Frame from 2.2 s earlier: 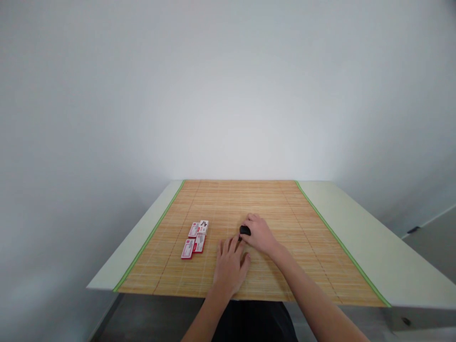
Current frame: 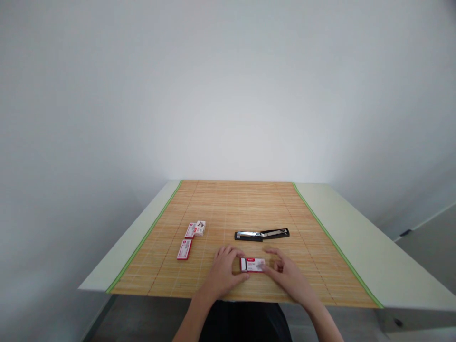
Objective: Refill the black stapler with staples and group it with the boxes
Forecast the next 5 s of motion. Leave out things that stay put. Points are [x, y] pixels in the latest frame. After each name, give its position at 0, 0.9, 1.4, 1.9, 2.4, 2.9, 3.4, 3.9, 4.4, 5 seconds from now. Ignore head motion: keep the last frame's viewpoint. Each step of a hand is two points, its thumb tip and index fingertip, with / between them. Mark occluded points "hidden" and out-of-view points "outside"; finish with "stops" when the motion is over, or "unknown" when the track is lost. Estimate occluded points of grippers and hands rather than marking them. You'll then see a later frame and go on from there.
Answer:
black stapler: [261, 235] [261, 235] [261, 235] [261, 235] [261, 235] [261, 235] [264, 243] stops
strip of silver staples: hidden [250, 264] [252, 260] [252, 260] [252, 260] [252, 261] [249, 243] stops
left hand: [249, 277]/[246, 258] [244, 277]/[242, 263] [244, 277]/[242, 262] [242, 277]/[242, 260] [249, 274]/[248, 261] [241, 242]/[239, 229] [245, 251]/[245, 241] stops
right hand: [264, 265]/[265, 254] [251, 266]/[246, 266] [256, 261]/[252, 261] [272, 269]/[267, 257] [265, 273]/[262, 264] [251, 265]/[248, 263] [248, 244]/[246, 243] [246, 244]/[245, 242] [256, 245]/[257, 246] [288, 244]/[288, 228]

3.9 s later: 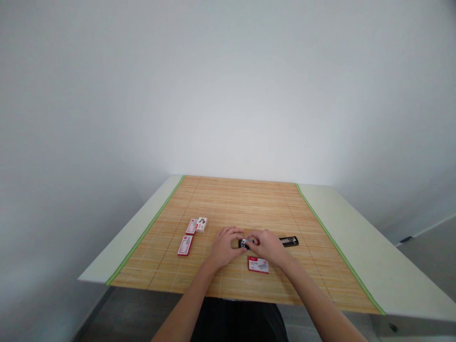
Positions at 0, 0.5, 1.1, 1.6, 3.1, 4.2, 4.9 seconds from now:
black stapler: [267, 243] [267, 244] [268, 244] [251, 240] [264, 253] [258, 251] [258, 251]
red and white staple box: [259, 265] [259, 265] [259, 265] [259, 265] [244, 258] [250, 259] [250, 259]
red and white staple box: [185, 245] [185, 245] [185, 245] [185, 245] [185, 245] [186, 244] [247, 257]
left hand: [246, 250]/[247, 240] [246, 251]/[246, 241] [246, 251]/[245, 241] [247, 250]/[247, 240] [250, 274]/[247, 250] [191, 251]/[189, 230] [248, 271]/[251, 247]
right hand: [248, 243]/[247, 241] [258, 245]/[258, 246] [290, 245]/[291, 229] [253, 243]/[252, 238] [262, 240]/[260, 233] [265, 237]/[263, 231] [262, 237]/[259, 232]

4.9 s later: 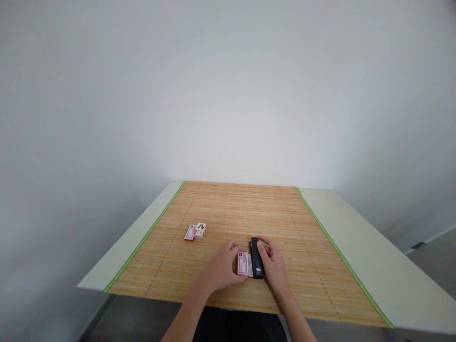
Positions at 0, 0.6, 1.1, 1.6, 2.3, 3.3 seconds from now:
red and white staple box: [243, 264] [248, 264] [247, 271] [247, 271] [247, 271] [248, 276]
red and white staple box: [190, 233] [190, 233] [185, 237] [244, 262] [247, 262] [248, 262]
small white box with black picture: [200, 230] [200, 230] [200, 230] [200, 230] [201, 229] [246, 242]
left hand: [246, 279]/[249, 253] [244, 269]/[240, 238] [191, 243]/[190, 228] [247, 278]/[248, 251] [206, 233]/[204, 221] [241, 239]/[242, 232]
right hand: [261, 243]/[258, 238] [259, 244]/[257, 240] [260, 243]/[257, 240] [258, 244]/[255, 241] [258, 243]/[256, 240] [252, 281]/[259, 253]

